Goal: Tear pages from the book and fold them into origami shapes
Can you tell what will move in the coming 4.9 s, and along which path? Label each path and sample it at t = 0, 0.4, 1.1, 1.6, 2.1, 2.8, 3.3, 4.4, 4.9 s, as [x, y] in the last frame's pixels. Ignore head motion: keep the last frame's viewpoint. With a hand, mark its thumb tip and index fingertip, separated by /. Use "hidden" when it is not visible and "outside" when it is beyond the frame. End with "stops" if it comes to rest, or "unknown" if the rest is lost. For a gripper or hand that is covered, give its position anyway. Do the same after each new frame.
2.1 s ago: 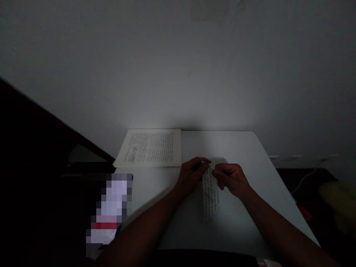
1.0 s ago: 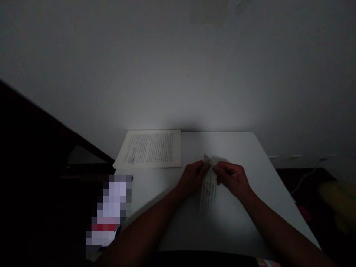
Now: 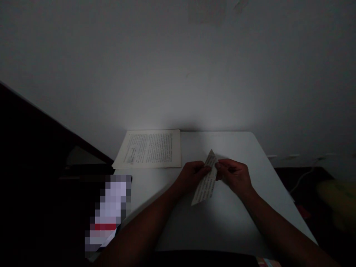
printed paper origami boat: [207, 179] [205, 177] [205, 175] [206, 176] [204, 171] [211, 174] [207, 169] [204, 167] [205, 167]
left hand: [211, 168]/[207, 177] [210, 166]/[207, 174] [209, 165]/[207, 173] [209, 165]/[205, 173] [204, 161]/[199, 171] [210, 172]/[208, 179] [206, 168]/[206, 175] [209, 172]/[212, 171] [209, 170]/[210, 175]
right hand: [216, 165]/[214, 165] [214, 167]/[211, 170] [212, 171]/[211, 173] [210, 173]/[213, 175] [209, 174]/[210, 176] [213, 169]/[217, 176] [217, 166]/[217, 171] [214, 171]/[215, 171] [219, 165]/[214, 163]

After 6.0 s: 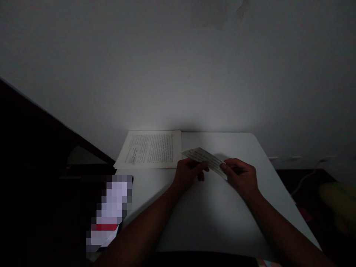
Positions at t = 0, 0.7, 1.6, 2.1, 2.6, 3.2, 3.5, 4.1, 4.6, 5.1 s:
printed paper origami boat: [207, 160] [207, 165] [210, 167] [207, 163] [210, 171] [210, 171] [210, 170] [210, 168] [210, 171] [208, 165]
left hand: [207, 163]/[206, 170] [205, 163]/[204, 167] [192, 153]/[193, 159] [203, 159]/[205, 167] [208, 164]/[210, 170] [209, 166]/[211, 171] [207, 165]/[208, 171] [207, 163]/[207, 170] [207, 163]/[208, 171] [203, 161]/[204, 166]
right hand: [222, 166]/[223, 166] [218, 171]/[219, 173] [219, 171]/[221, 174] [218, 172]/[219, 174] [220, 172]/[217, 178] [220, 174]/[216, 176] [218, 173]/[216, 176] [218, 173]/[216, 172] [219, 174]/[213, 175] [216, 170]/[216, 167]

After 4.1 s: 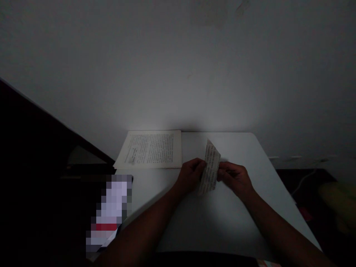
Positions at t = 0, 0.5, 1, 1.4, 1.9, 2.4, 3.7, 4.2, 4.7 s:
left hand: [207, 163]/[206, 170] [206, 163]/[208, 171] [202, 161]/[204, 166] [204, 162]/[205, 169] [204, 162]/[203, 173] [202, 160]/[206, 169] [207, 166]/[206, 171] [208, 168]/[206, 172] [205, 165]/[200, 166]
right hand: [218, 173]/[216, 172] [218, 174]/[213, 175] [215, 170]/[216, 166] [215, 173]/[212, 172] [214, 178]/[208, 183] [213, 174]/[209, 177] unknown

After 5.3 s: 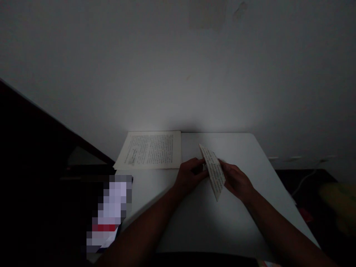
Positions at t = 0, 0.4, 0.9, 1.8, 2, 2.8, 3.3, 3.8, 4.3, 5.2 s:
printed paper origami boat: [214, 171] [214, 171] [213, 171] [213, 170] [213, 171] [213, 176] [206, 167] [208, 166] [209, 177] [211, 180]
left hand: [211, 172]/[210, 160] [212, 171]/[210, 162] [211, 172]/[211, 163] [215, 172]/[213, 164] [214, 173]/[212, 164] [216, 181]/[215, 169] [208, 174]/[210, 166] [202, 164]/[198, 164] [207, 165]/[209, 162] [206, 170]/[204, 163]
right hand: [223, 166]/[211, 161] [222, 168]/[209, 161] [221, 166]/[210, 163] [217, 166]/[208, 157] [218, 168]/[207, 158] [216, 172]/[203, 164] [211, 174]/[209, 166] [213, 167]/[208, 165] stops

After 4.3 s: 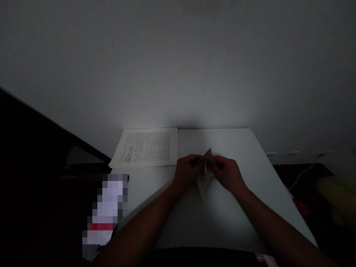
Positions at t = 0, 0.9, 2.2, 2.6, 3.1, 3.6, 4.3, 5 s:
printed paper origami boat: [205, 174] [207, 176] [208, 166] [209, 166] [206, 164] [198, 158] [199, 159] [202, 158]
left hand: [204, 161]/[206, 158] [203, 167]/[201, 160] [204, 167]/[201, 157] [204, 168]/[202, 157] [203, 164]/[198, 153] [196, 156]/[189, 149] [196, 155]/[189, 149] [200, 160]/[196, 154]
right hand: [208, 162]/[205, 163] [208, 164]/[205, 162] [209, 166]/[209, 153] [208, 166]/[209, 153] [208, 163]/[209, 153] [203, 168]/[206, 163] [206, 165]/[208, 165] [209, 164]/[208, 160]

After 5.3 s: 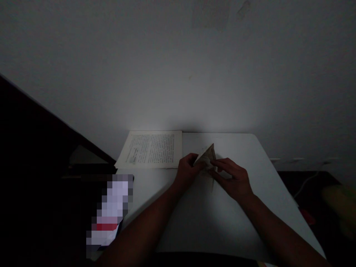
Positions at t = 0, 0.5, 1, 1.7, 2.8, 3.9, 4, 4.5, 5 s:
printed paper origami boat: [207, 164] [208, 165] [212, 167] [199, 156] [189, 140] [190, 134] stops
left hand: [205, 164]/[203, 161] [203, 158]/[208, 161] [208, 163]/[214, 169] [194, 153]/[198, 154] [183, 154]/[183, 154] [183, 161]/[175, 155] [180, 160]/[174, 156] [174, 156]/[175, 160] [174, 153]/[170, 156]
right hand: [212, 172]/[209, 163] [213, 170]/[211, 162] [213, 171]/[210, 164] [211, 174]/[211, 165] [202, 148]/[202, 148] [196, 157]/[194, 153] [197, 158]/[195, 154] [199, 159]/[197, 156] [200, 158]/[198, 156]

